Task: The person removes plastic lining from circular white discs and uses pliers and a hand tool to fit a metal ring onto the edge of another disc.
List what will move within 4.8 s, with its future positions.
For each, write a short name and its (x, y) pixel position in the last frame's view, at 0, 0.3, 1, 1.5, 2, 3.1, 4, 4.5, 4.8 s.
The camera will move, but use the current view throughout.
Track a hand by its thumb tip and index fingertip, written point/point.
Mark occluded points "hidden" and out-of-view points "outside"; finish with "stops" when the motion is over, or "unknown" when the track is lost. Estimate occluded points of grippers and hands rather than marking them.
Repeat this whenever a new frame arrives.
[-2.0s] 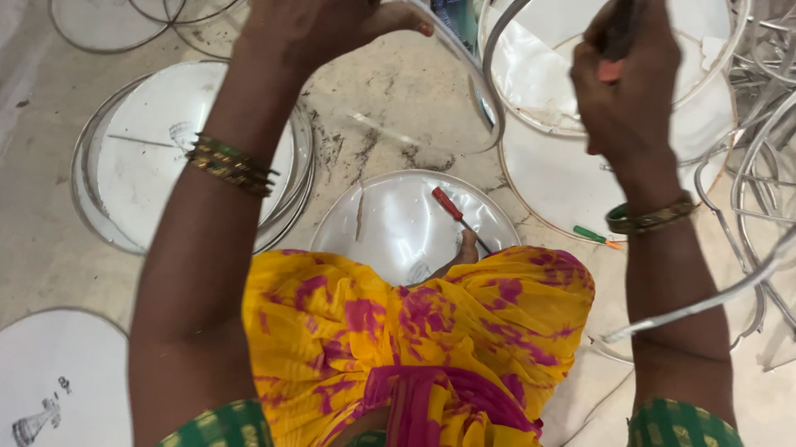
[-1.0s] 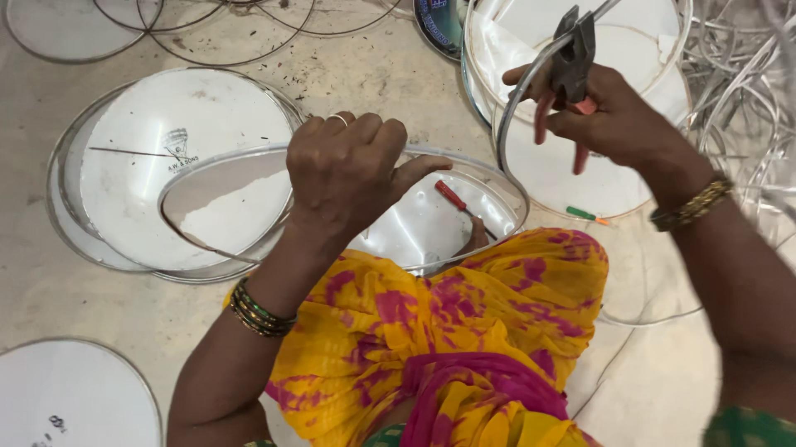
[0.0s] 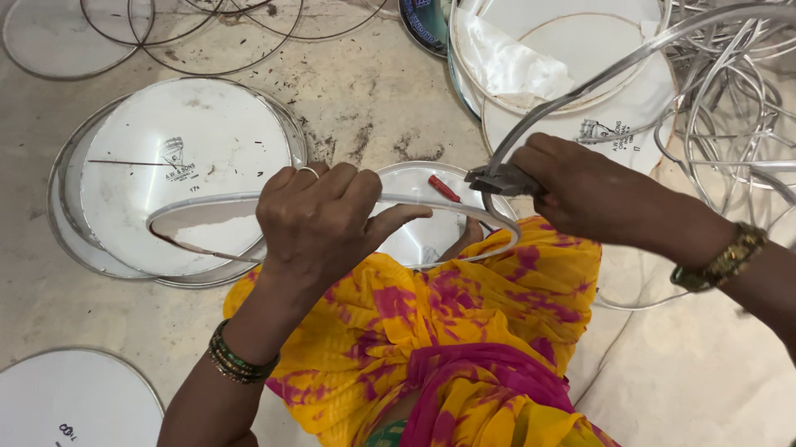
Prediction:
red-handled pliers: (516, 183) (519, 242) (562, 288) (532, 229) (575, 295) (548, 128) (470, 217) (513, 283) (523, 295)
bent silver metal rim strip: (566, 99) (611, 167) (571, 268) (581, 170) (528, 285) (538, 76) (541, 104) (590, 212) (609, 231)
translucent plastic lining ring: (330, 230) (302, 251) (286, 254) (295, 219) (279, 250) (238, 236) (215, 239) (248, 259) (236, 262)
thin dark wire ring: (330, 230) (302, 251) (286, 254) (295, 219) (279, 250) (238, 236) (215, 239) (247, 254) (235, 258)
left hand: (423, 209)/(352, 211) (459, 273)/(428, 250) (403, 255)/(384, 265) (436, 245)/(406, 217) (387, 275)/(360, 271) (292, 236)/(226, 247) (270, 236)/(257, 219) (386, 289)/(372, 284) (371, 294)/(355, 281)
right hand: (537, 201)/(518, 182) (548, 263)/(539, 248) (593, 276)/(596, 261) (566, 249)/(566, 236) (631, 276)/(618, 266) (531, 167)/(498, 143) (493, 223)/(475, 211) (542, 286)/(546, 268) (536, 277)/(538, 265)

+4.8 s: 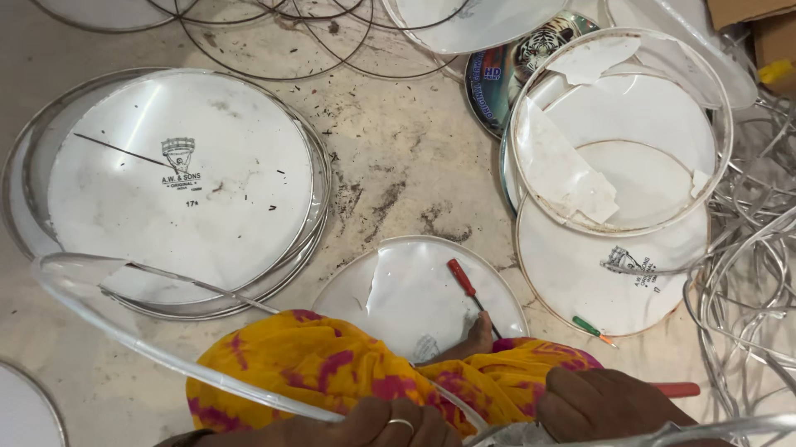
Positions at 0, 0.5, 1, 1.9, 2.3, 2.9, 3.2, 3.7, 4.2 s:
red-handled pliers: (535, 435) (716, 374) (613, 289) (530, 382) outside (772, 424) (700, 333) (506, 322) (548, 375)
bent silver metal rim strip: (672, 435) (671, 370) (647, 288) (690, 379) outside (696, 421) (675, 358) (679, 321) (712, 430)
translucent plastic lining ring: (255, 360) (222, 378) (168, 406) (216, 433) (269, 378) (207, 399) (158, 400) (147, 417) outside
thin dark wire ring: (255, 354) (222, 371) (168, 406) (216, 429) (269, 371) (207, 388) (158, 400) (147, 417) outside
left hand: (409, 439)/(396, 420) (272, 385)/(232, 386) (258, 406)/(153, 423) outside outside (268, 394)/(197, 417) (282, 383)/(187, 409) (277, 406)/(184, 415) outside
right hand: (551, 419)/(557, 407) (686, 393)/(673, 372) (567, 308)/(546, 270) (567, 417)/(551, 387) outside/(619, 443) (707, 412)/(715, 411) (655, 343)/(649, 321) (514, 345)/(478, 319) (573, 407)/(558, 372)

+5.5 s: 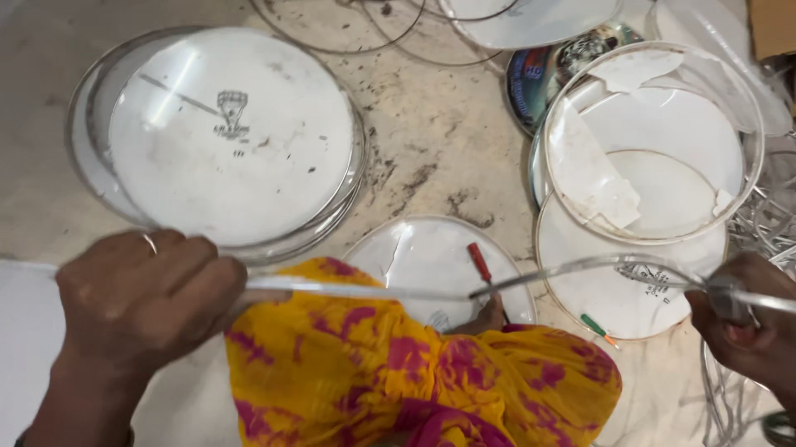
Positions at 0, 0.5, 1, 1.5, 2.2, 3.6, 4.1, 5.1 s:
red-handled pliers: (731, 308) (641, 232) (659, 226) (614, 239) (522, 271) (506, 364) (565, 407) (419, 255)
bent silver metal rim strip: (678, 273) (643, 206) (655, 264) (652, 234) (681, 277) (616, 323) (471, 397) (561, 228)
translucent plastic lining ring: (236, 283) (185, 286) (153, 318) (167, 334) (176, 347) (186, 329) (200, 319) (106, 328)
thin dark wire ring: (236, 283) (185, 286) (153, 318) (167, 334) (176, 347) (187, 323) (201, 314) (106, 328)
left hand: (250, 265)/(204, 283) (199, 271)/(115, 295) (179, 318)/(78, 334) (215, 327)/(115, 349) (243, 345)/(149, 365) (392, 366)/(377, 360) (318, 390)/(299, 372) (200, 334)/(96, 354)
right hand: (690, 297)/(704, 297) (594, 257)/(591, 229) (650, 240)/(645, 210) (581, 274)/(565, 248) (555, 304)/(500, 253) (530, 392)/(539, 376) (596, 399)/(584, 380) (433, 270)/(408, 252)

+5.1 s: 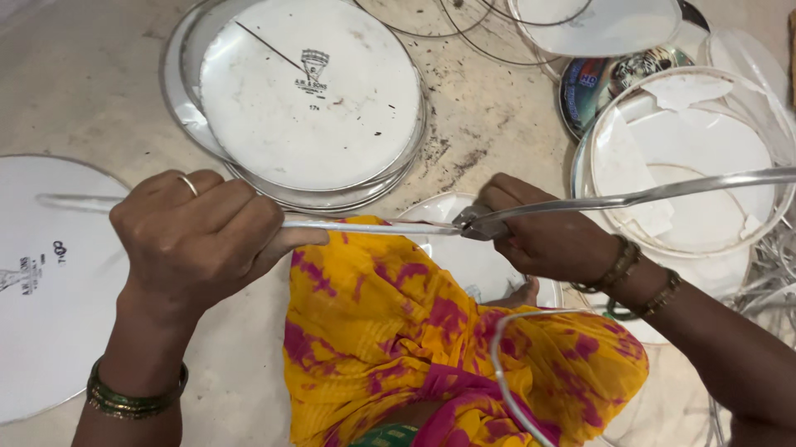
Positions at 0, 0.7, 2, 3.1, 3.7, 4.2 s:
red-handled pliers: (485, 223) (580, 371) (734, 178) (474, 248) (516, 249) (516, 249)
bent silver metal rim strip: (647, 195) (678, 412) (728, 168) (524, 174) (619, 128) (690, 182)
translucent plastic lining ring: (255, 217) (347, 264) hidden (313, 89) (335, 77) (329, 79)
thin dark wire ring: (255, 217) (347, 264) hidden (313, 89) (335, 77) (329, 79)
left hand: (325, 238)/(240, 239) (486, 337)/(473, 339) unknown
right hand: (498, 237)/(479, 217) (606, 395)/(619, 370) (750, 217)/(724, 181) (470, 250)/(468, 229) (479, 237)/(481, 240) (650, 237)/(654, 234)

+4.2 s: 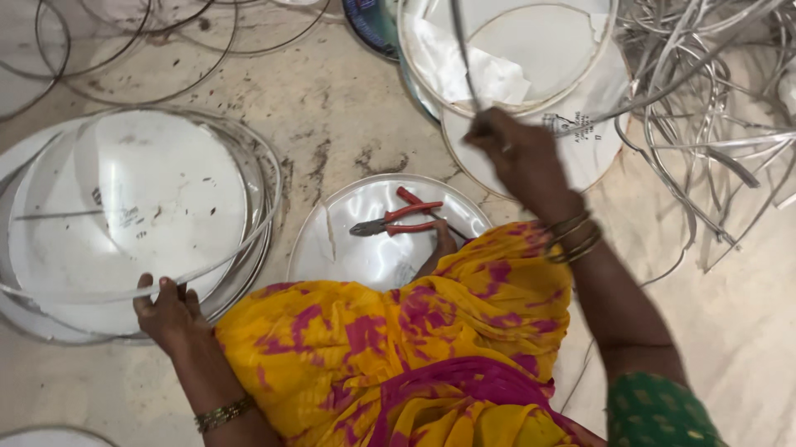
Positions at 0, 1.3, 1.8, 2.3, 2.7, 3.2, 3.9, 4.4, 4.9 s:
translucent plastic lining ring: (131, 201) (134, 220) (129, 183) (257, 150) (265, 160) (183, 163) (237, 155) (191, 174) (212, 175)
thin dark wire ring: (131, 201) (137, 218) (129, 182) (240, 158) (240, 173) outside (548, 64) (569, 23) outside
left hand: (170, 282)/(148, 276) (166, 297)/(163, 301) (172, 261)/(154, 250) (277, 221)/(262, 190) (278, 224)/(260, 194) (199, 257)/(207, 254) (152, 281)/(180, 276) (149, 278)/(174, 268) (157, 266)/(182, 260)
right hand: (475, 139)/(477, 133) (751, 49)/(789, 40) (481, 124)/(490, 96) (280, 230)/(274, 216) (262, 233)/(245, 217) outside outside (523, 5)/(523, 2) outside

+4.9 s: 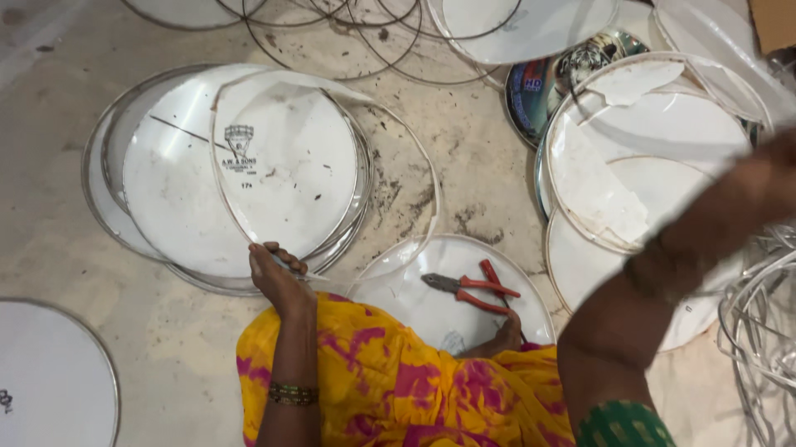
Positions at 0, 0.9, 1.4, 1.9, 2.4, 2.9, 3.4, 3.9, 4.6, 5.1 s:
translucent plastic lining ring: (326, 176) (345, 168) (631, 134) (615, 139) stops
white drumhead disc with logo: (240, 170) (240, 170) (240, 170) (240, 170) (240, 170) (240, 170) (255, 191) (245, 191) (104, 193) (311, 145)
left hand: (249, 244)/(271, 246) (270, 237)/(293, 234) (285, 228)/(312, 222) (293, 226)/(304, 225) (281, 219)/(295, 214) (242, 271)/(223, 251) (274, 272)/(258, 228) (267, 261)/(245, 223) outside (221, 227)/(228, 222)
right hand: (657, 80)/(660, 74) (391, 267)/(380, 266) (600, 171)/(583, 168) (555, 249)/(573, 228) (513, 269)/(519, 251) (518, 275)/(524, 257) (518, 277)/(521, 261) (514, 276)/(519, 260) (511, 270)/(516, 253) (511, 267)/(516, 251)

